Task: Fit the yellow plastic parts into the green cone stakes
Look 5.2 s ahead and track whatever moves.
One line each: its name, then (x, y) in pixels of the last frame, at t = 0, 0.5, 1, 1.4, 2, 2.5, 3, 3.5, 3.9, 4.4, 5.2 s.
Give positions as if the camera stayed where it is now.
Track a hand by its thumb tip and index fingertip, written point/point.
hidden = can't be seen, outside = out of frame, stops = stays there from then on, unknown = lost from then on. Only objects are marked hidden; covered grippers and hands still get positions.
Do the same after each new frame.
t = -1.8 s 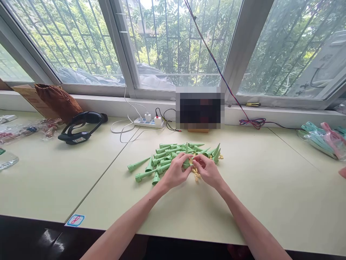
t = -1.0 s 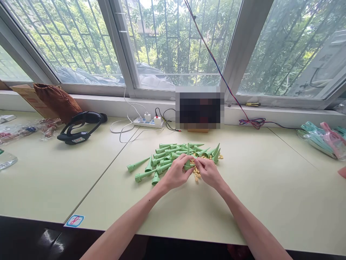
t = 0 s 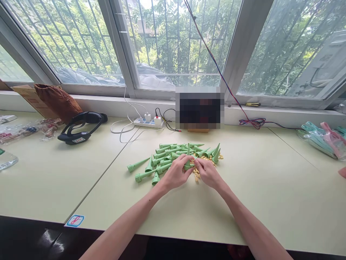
left hand: (193, 168)/(196, 161) (192, 167)/(195, 160) (194, 168)/(196, 160) (193, 168)/(197, 161) (194, 168)/(196, 161) (193, 168)/(196, 161) (193, 169)/(196, 162) (195, 169)/(196, 158) (198, 172)/(193, 151) stops

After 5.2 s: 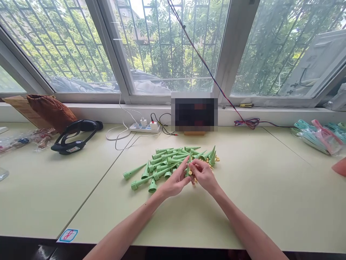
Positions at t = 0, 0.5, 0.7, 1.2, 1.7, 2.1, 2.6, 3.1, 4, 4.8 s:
green cone stake: (188, 168) (189, 169) (190, 170) (198, 166) (227, 159) (220, 155) (216, 153) stops
green cone stake: hidden hidden hidden hidden hidden hidden hidden hidden (185, 170) (182, 163)
left hand: (192, 177)/(190, 156) (194, 176)/(192, 155) (193, 177)/(192, 155) (196, 176)/(194, 157) (191, 171)/(193, 167) (191, 171)/(193, 170) (191, 171)/(194, 171) (185, 165)/(187, 164) (185, 171)/(187, 170) (184, 159)/(184, 159)
right hand: (189, 164)/(192, 172) (192, 161)/(194, 163) (191, 162)/(194, 165) (198, 160)/(202, 164) (226, 153)/(231, 155) (221, 148)/(226, 154) (217, 147)/(222, 153) (227, 143)/(227, 145) (194, 165)/(192, 168) (191, 165)/(190, 164)

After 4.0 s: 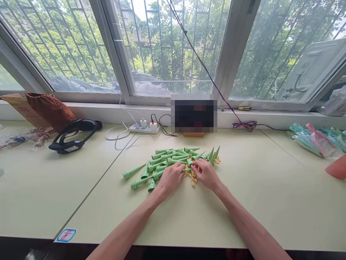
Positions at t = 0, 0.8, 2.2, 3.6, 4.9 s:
green cone stake: (184, 170) (182, 163) stops
left hand: (184, 172)/(186, 171) (184, 160)/(183, 160) (186, 161)/(183, 167) (184, 159)/(183, 163) (186, 160)/(183, 166)
right hand: (193, 166)/(191, 168) (191, 166)/(189, 165) (187, 173)/(194, 178) (194, 170)/(192, 169) (194, 165)/(191, 162)

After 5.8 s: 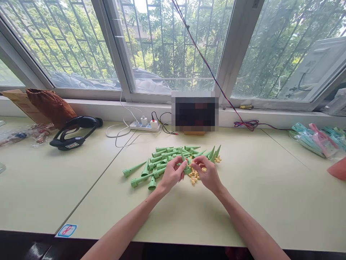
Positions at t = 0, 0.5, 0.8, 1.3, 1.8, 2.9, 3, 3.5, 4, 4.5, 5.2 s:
right hand: (193, 163)/(194, 164) (193, 163)/(194, 165) (192, 163)/(195, 167) (192, 165)/(196, 170) (192, 164)/(199, 173) (194, 165)/(194, 171) (194, 165)/(195, 172) (194, 163)/(200, 173) (192, 166)/(188, 163) (191, 166)/(192, 173) (191, 165)/(191, 169)

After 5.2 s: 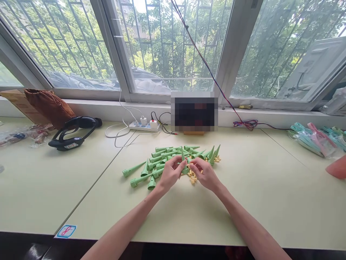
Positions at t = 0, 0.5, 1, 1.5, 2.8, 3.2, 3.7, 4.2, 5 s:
left hand: (188, 161)/(188, 162) (187, 160)/(187, 163) (189, 164)/(190, 164) (189, 168)/(192, 167) (188, 163)/(189, 162) (189, 166)/(191, 165) (187, 160)/(188, 161) (187, 161)/(188, 163) (190, 167)/(192, 167)
right hand: (191, 165)/(191, 169) (189, 168)/(190, 168) (191, 166)/(194, 173) (193, 164)/(201, 175) (192, 166)/(194, 173) (190, 166)/(198, 174) (191, 164)/(192, 169) (191, 165)/(193, 170) (192, 164)/(201, 175)

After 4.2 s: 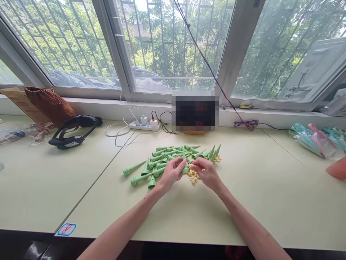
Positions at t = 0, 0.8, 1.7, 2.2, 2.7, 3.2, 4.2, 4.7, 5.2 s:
right hand: (191, 165)/(193, 169) (192, 164)/(201, 175) (192, 165)/(191, 168) (191, 166)/(198, 175) (191, 163)/(194, 169) stops

